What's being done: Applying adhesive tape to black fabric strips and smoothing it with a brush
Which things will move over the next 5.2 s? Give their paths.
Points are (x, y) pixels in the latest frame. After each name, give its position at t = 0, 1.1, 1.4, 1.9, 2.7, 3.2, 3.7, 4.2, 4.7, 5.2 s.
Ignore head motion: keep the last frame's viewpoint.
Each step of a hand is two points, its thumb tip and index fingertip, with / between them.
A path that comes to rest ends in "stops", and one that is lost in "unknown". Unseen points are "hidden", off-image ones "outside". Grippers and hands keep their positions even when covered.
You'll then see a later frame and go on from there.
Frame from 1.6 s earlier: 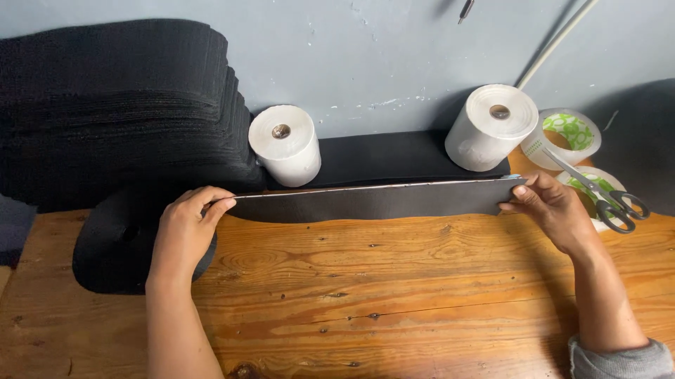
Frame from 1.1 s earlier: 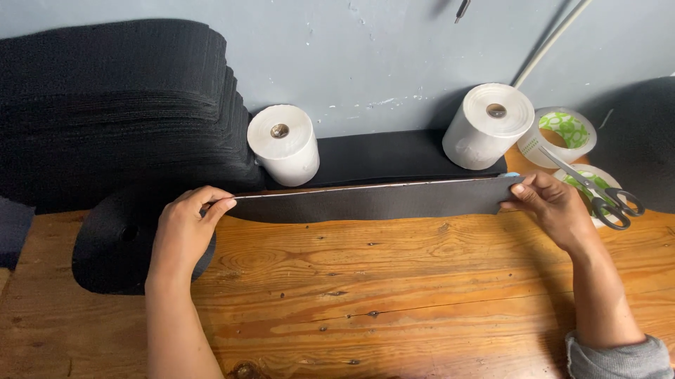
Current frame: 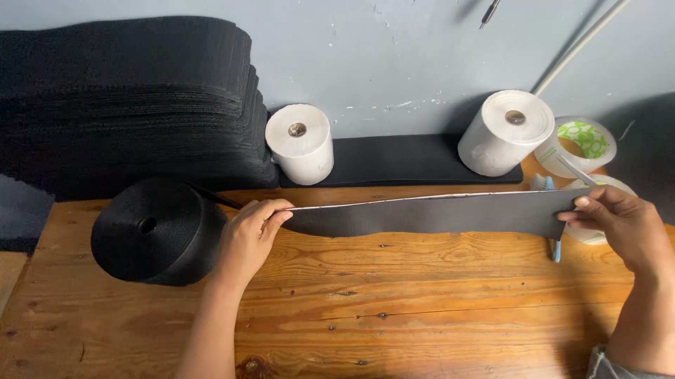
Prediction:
black fabric strip with embossed logo: (435, 208) (435, 213) (434, 212) (435, 212) (434, 218) (434, 224) (437, 226) (437, 226) (435, 225) (439, 222)
right hand: (578, 200)/(577, 208) (578, 202)/(570, 209) (575, 202)/(566, 211) (574, 197)/(579, 213) (581, 208)/(576, 211) (590, 212)/(577, 207) (590, 213)/(578, 212) (588, 213)/(576, 212) (590, 209)/(583, 217) (596, 206)/(588, 209)

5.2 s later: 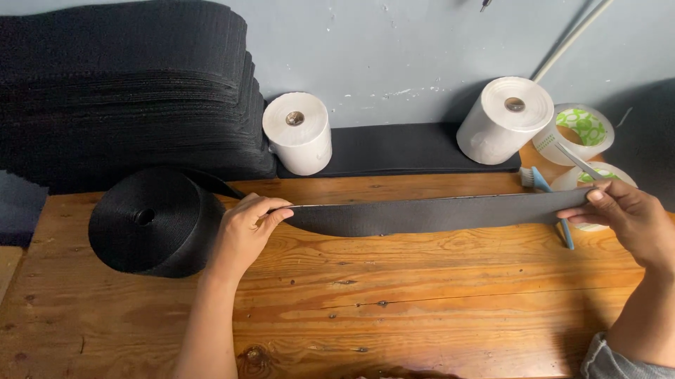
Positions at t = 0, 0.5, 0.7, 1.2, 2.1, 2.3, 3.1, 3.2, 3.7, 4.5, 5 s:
black fabric strip with embossed logo: (438, 211) (433, 209) (434, 208) (434, 208) (435, 209) (433, 210) (434, 207) (434, 207) (435, 210) (435, 197) (433, 195)
right hand: (592, 193)/(584, 197) (589, 191)/(584, 198) (588, 192)/(585, 201) (590, 191)/(586, 198) (590, 192)/(583, 201) (590, 193)/(584, 201) (583, 201)/(576, 187) (585, 197)/(578, 192) (589, 195)/(580, 195) (573, 203)/(583, 172) (524, 197)/(540, 163)

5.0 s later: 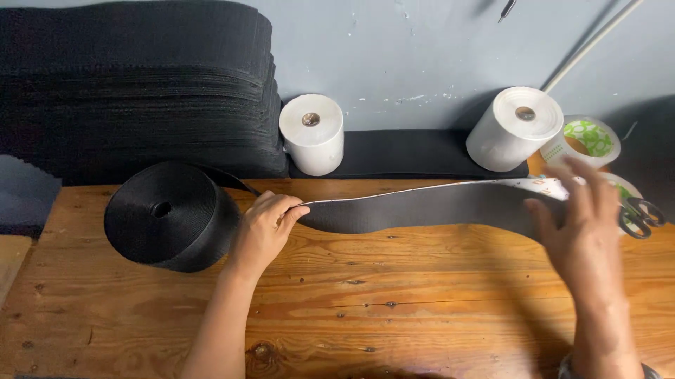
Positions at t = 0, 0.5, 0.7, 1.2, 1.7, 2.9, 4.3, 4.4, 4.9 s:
black fabric strip with embossed logo: (443, 197) (450, 191) (451, 192) (458, 197) (461, 206) (421, 190) (419, 198) (423, 199) (425, 202)
roll of black hook-and-loop tape: (168, 216) (168, 216) (168, 216) (171, 217) (155, 245) (148, 245) stops
left hand: (306, 210)/(300, 206) (315, 213)/(309, 214) (321, 217)/(318, 213) (209, 212)/(185, 181) (242, 225)/(222, 184) (290, 204)/(283, 203) (289, 206)/(281, 204) (293, 207)/(287, 207) (293, 218)/(289, 210)
right hand: (532, 202)/(549, 168) (336, 219)/(336, 199) (340, 218)/(340, 211) (345, 221)/(342, 211) (361, 224)/(359, 212) (542, 201)/(546, 187) (550, 192)/(550, 192) (555, 190)/(550, 191) (558, 191)/(557, 192)

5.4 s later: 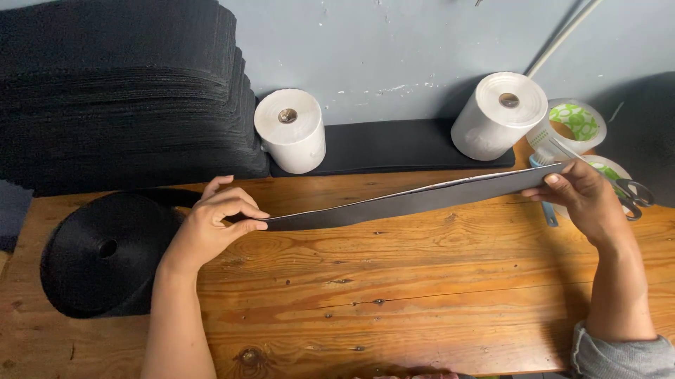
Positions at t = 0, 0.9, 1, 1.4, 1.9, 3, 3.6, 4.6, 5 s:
black fabric strip with embossed logo: (409, 200) (405, 242) (404, 244) (403, 240) (399, 241) (396, 237) stops
left hand: (266, 227)/(264, 222) (267, 278)/(266, 277) (268, 280)/(268, 283) (271, 275)/(273, 275) (288, 260)/(281, 249) (285, 251)/(287, 218) stops
right hand: (549, 178)/(548, 178) (559, 212)/(547, 229) (543, 224)/(536, 222) (534, 236)/(531, 218) (528, 227)/(519, 213) (527, 218)/(537, 206) (526, 217)/(538, 208) (527, 216)/(524, 212) (528, 221)/(520, 214)

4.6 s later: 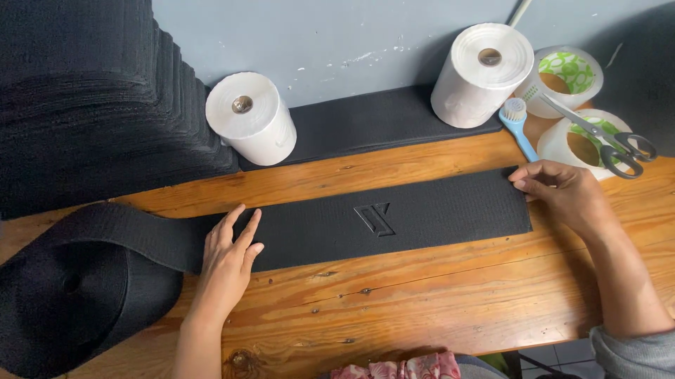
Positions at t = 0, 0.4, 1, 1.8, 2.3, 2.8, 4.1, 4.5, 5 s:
right hand: (518, 182)/(514, 177) (518, 188)/(510, 180) (525, 206)/(508, 180) (522, 207)/(505, 182) (521, 205)/(505, 181) (522, 206)/(517, 174) (529, 204)/(514, 185) (532, 193)/(513, 186) (524, 205)/(512, 186)

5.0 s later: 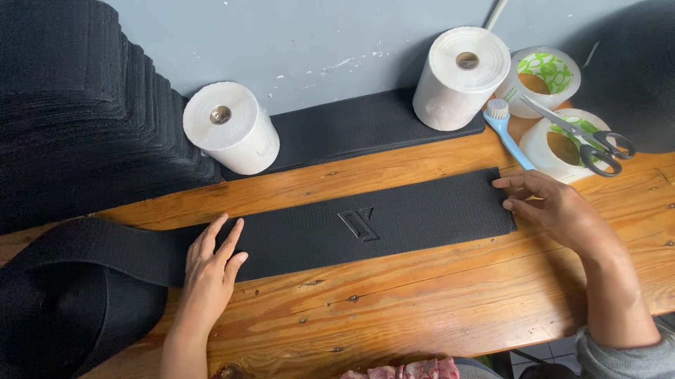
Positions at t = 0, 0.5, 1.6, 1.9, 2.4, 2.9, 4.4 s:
black fabric strip with embossed logo: (362, 224) (372, 225) (390, 228) stops
black-handled scissors: (580, 135) (580, 135) (580, 135) (580, 135) (580, 135) (566, 123) (413, 165)
left hand: (243, 254)/(242, 222) (257, 254)/(252, 223) (284, 296)/(269, 235) (289, 292)/(273, 236) stops
right hand: (509, 204)/(496, 185) (521, 202)/(505, 181) (545, 194)/(525, 173) (545, 192)/(526, 172) (526, 191)/(525, 178) (560, 133)/(580, 129) (497, 143)/(501, 138)

